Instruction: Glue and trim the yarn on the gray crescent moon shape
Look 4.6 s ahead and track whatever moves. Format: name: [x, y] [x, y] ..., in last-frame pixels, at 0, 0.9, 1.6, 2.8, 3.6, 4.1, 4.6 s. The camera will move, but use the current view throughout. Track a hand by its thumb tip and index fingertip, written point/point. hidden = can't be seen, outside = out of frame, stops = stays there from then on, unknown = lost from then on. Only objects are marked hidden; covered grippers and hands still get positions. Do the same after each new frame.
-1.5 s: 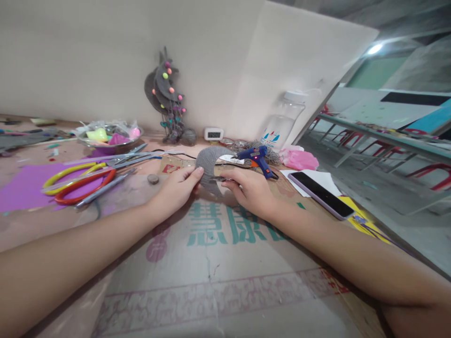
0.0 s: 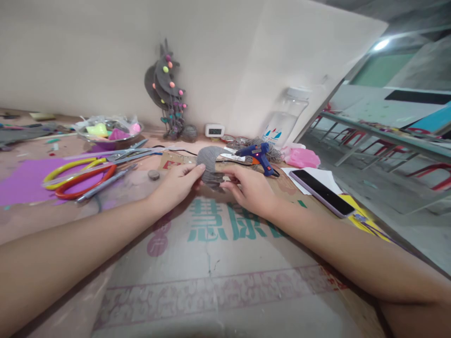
gray yarn-wrapped crescent moon: [207, 164] [212, 159] [216, 155] [212, 158] [207, 159] [201, 169] [205, 165]
small metal thread snips: [221, 179] [237, 178] [237, 175] [237, 178] [235, 181] [226, 196] [229, 185]
left hand: [207, 166]/[200, 184] [216, 180]/[210, 187] [212, 175]/[209, 175] [214, 173]/[210, 176] [208, 161]/[208, 173] [212, 163]/[210, 167] [208, 160]/[208, 171]
right hand: [222, 182]/[220, 173] [226, 178]/[230, 184] [229, 176]/[230, 180] [233, 181]/[226, 181] [233, 183]/[224, 182] [228, 195]/[222, 195] [231, 189]/[222, 188]

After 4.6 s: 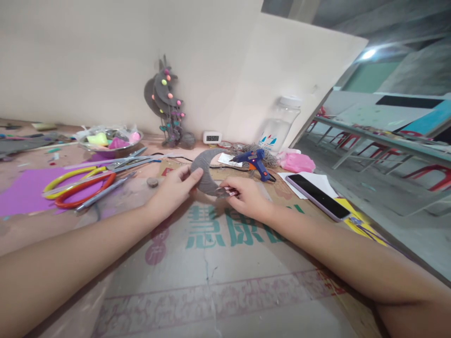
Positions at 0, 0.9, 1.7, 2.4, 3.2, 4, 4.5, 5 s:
gray yarn-wrapped crescent moon: [202, 172] [207, 187] [212, 176] [206, 176] stops
small metal thread snips: [226, 191] [227, 179] [236, 176] [229, 180] [225, 187] stops
right hand: [228, 195]/[220, 194] [213, 191]/[216, 196] [219, 178]/[224, 190] [219, 182]/[219, 189] [229, 191]/[225, 187] stops

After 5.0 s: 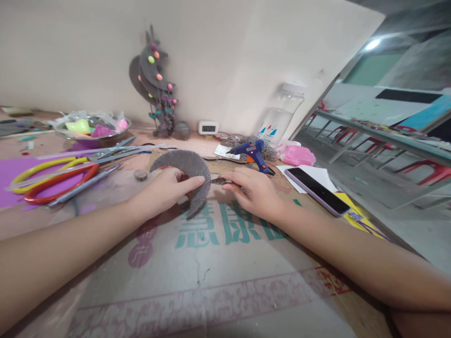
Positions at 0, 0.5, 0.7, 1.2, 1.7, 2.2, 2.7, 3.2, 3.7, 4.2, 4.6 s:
gray yarn-wrapped crescent moon: [197, 169] [197, 169] [197, 169] [198, 168] [205, 177] [205, 173] [203, 174] [199, 171] stops
small metal thread snips: [221, 181] [221, 181] [220, 182] [229, 173] [226, 181] [226, 178] [227, 180] [225, 170] [221, 182] stops
left hand: [205, 178]/[192, 194] [205, 179]/[191, 194] [204, 180]/[190, 195] [206, 179]/[192, 195] [213, 188]/[190, 201] [211, 182]/[191, 199] [212, 185]/[189, 199] [208, 186]/[192, 197] stops
right hand: [224, 185]/[219, 180] [224, 185]/[220, 179] [224, 186]/[220, 179] [227, 177]/[223, 175] [210, 184]/[218, 191] [212, 185]/[221, 193] [212, 186]/[219, 193] [223, 178]/[218, 176] [225, 186]/[218, 179] stops

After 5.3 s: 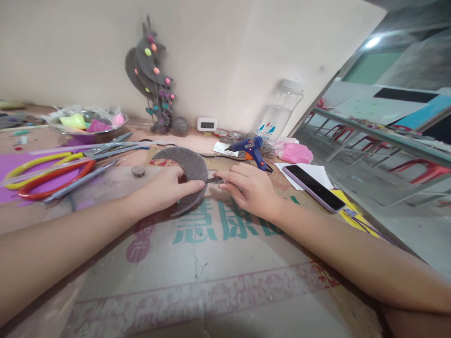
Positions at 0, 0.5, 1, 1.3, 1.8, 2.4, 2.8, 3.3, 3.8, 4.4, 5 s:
small metal thread snips: [216, 180] [217, 180] [218, 180] [223, 174] [219, 178] [218, 180] [218, 181] [219, 178] [219, 179] stops
left hand: [205, 181]/[185, 189] [205, 182]/[183, 189] [205, 181]/[184, 190] [206, 180]/[191, 191] [206, 180]/[186, 191] [205, 182]/[186, 192] [207, 181]/[187, 192] [199, 177]/[185, 185] [203, 177]/[186, 189] [204, 179]/[197, 191] [205, 180]/[194, 191]

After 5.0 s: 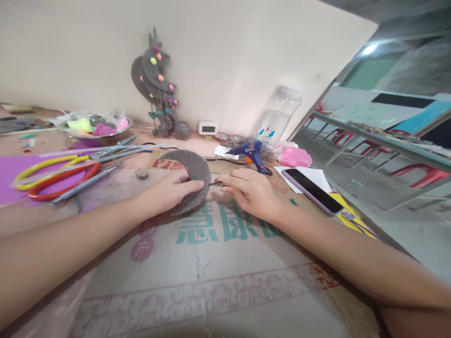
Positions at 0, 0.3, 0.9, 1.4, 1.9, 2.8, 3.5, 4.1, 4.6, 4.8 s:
left hand: [207, 183]/[196, 193] [206, 181]/[191, 192] [207, 183]/[197, 193] [206, 181]/[190, 192] [207, 182]/[195, 193] [207, 182]/[198, 193] [207, 182]/[203, 191] [208, 181]/[201, 192] [209, 181]/[197, 193] [203, 171]/[198, 182]

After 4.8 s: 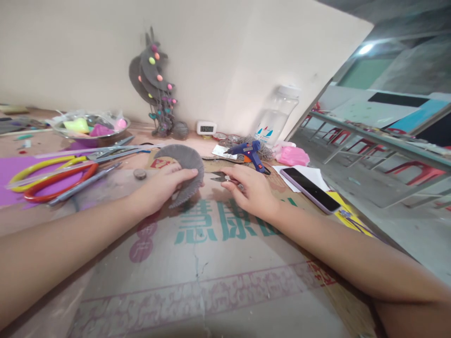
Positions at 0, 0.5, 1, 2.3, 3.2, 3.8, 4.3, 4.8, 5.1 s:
gray yarn-wrapped crescent moon: [192, 162] [190, 161] [199, 168] [200, 170] [199, 171] [199, 169] [205, 175] [205, 176] [208, 182]
small metal thread snips: [221, 177] [220, 178] [221, 177] [220, 179] [221, 177] [224, 175] [227, 188] [225, 185] [229, 179]
left hand: [201, 171]/[197, 182] [197, 169]/[195, 175] [207, 178]/[197, 190] [207, 180]/[203, 190] [207, 181]/[204, 190] [205, 179]/[198, 189] [211, 185]/[200, 197] [211, 189]/[203, 198] [213, 199]/[199, 202]
right hand: [222, 183]/[219, 173] [221, 183]/[217, 173] [224, 182]/[219, 174] [223, 183]/[217, 177] [224, 183]/[219, 175] [226, 180]/[221, 171] [212, 189]/[221, 198] [213, 187]/[219, 196] [216, 183]/[224, 193]

